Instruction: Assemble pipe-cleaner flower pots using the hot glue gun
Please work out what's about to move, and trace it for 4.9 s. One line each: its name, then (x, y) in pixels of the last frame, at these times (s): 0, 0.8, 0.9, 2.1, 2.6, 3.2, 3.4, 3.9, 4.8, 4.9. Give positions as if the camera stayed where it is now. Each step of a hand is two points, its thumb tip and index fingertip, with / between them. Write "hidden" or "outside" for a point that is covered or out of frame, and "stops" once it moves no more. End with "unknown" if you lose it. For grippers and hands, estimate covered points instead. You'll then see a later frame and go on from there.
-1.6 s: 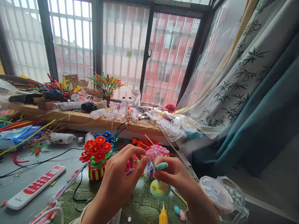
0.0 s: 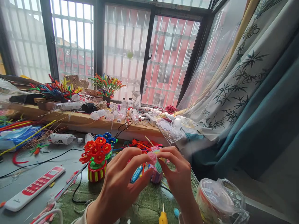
small pink pipe-cleaner flower on pastel disc base: (155, 162) (152, 163) (152, 163) (149, 168) (149, 170) (150, 165) (153, 162) (152, 162) (145, 168) (146, 168)
left hand: (149, 165)/(151, 161) (146, 160)/(149, 159) (146, 160)/(150, 160) (143, 158)/(142, 159) (141, 159)/(141, 161) (138, 152)/(139, 158) (145, 156)/(144, 165) (149, 160)/(148, 163) (147, 156)/(146, 162) (146, 157)/(147, 161)
right hand: (157, 157)/(154, 159) (156, 160)/(153, 162) (156, 159)/(153, 162) (145, 168)/(148, 169) (145, 168)/(148, 171) (146, 164)/(149, 166) (151, 159)/(152, 163) (150, 163)/(152, 167) (141, 169)/(143, 170) (142, 171)/(142, 171)

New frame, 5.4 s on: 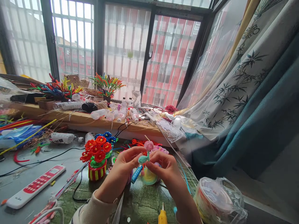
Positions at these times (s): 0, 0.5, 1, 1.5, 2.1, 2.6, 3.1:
small pink pipe-cleaner flower on pastel disc base: (148, 162) (156, 154) (150, 146) (148, 147) (141, 151) (143, 153) (152, 156)
left hand: (145, 156)/(147, 153) (153, 160)/(148, 175) (147, 154)/(145, 165) (146, 151)/(142, 156) (143, 151)/(142, 154) (144, 155)/(143, 154) (146, 154)/(139, 169)
right hand: (145, 163)/(149, 167) (153, 155)/(156, 158) (157, 155)/(154, 162) (151, 155)/(151, 164) (143, 158)/(143, 171) (145, 156)/(145, 169) (151, 158)/(148, 166)

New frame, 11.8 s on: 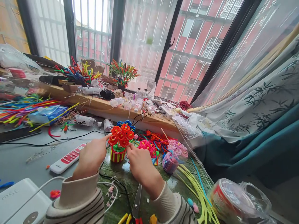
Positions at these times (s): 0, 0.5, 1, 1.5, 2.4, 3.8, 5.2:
red flowers in red-and-yellow striped pot: (120, 144) (119, 144) (118, 144) (120, 144) (115, 131) (137, 130) (192, 130)
left hand: (100, 148)/(110, 136) (101, 147)/(110, 137) (103, 146)/(108, 138) (106, 148)/(103, 150) (89, 122)/(92, 136) (133, 158)/(129, 171) (168, 158)/(173, 158)
right hand: (134, 159)/(127, 152) (132, 159)/(127, 150) (129, 161)/(124, 158) (119, 165)/(127, 149) (107, 153)/(122, 142) (145, 146)/(163, 148) (175, 158)/(196, 149)

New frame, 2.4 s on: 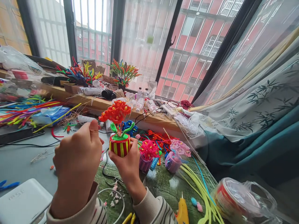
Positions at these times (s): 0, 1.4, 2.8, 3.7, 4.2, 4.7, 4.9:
red flowers in red-and-yellow striped pot: (118, 131) (141, 130) (197, 129) (155, 137) (153, 137) (159, 136) (162, 133)
left hand: (94, 122)/(96, 136) (139, 158)/(135, 171) (175, 158)/(180, 157) (159, 157)/(166, 151) (156, 153)/(160, 151) (164, 156)/(165, 158) (169, 160)/(172, 163)
right hand: (111, 153)/(125, 142) (149, 145)/(168, 148) (181, 158)/(201, 148) (153, 167)/(174, 151) (151, 166)/(171, 151) (154, 159)/(176, 150) (156, 159)/(178, 147)

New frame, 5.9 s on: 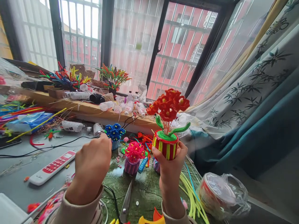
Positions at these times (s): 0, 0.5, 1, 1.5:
red flowers in red-and-yellow striped pot: (167, 128) (171, 125) (191, 123) (202, 123)
left hand: (107, 139)/(105, 147) (110, 136)/(109, 142) (157, 211)/(158, 209) (156, 218)/(157, 216)
right hand: (154, 146)/(174, 142) (158, 145)/(177, 140) (177, 144)/(194, 140) (186, 145)/(204, 138)

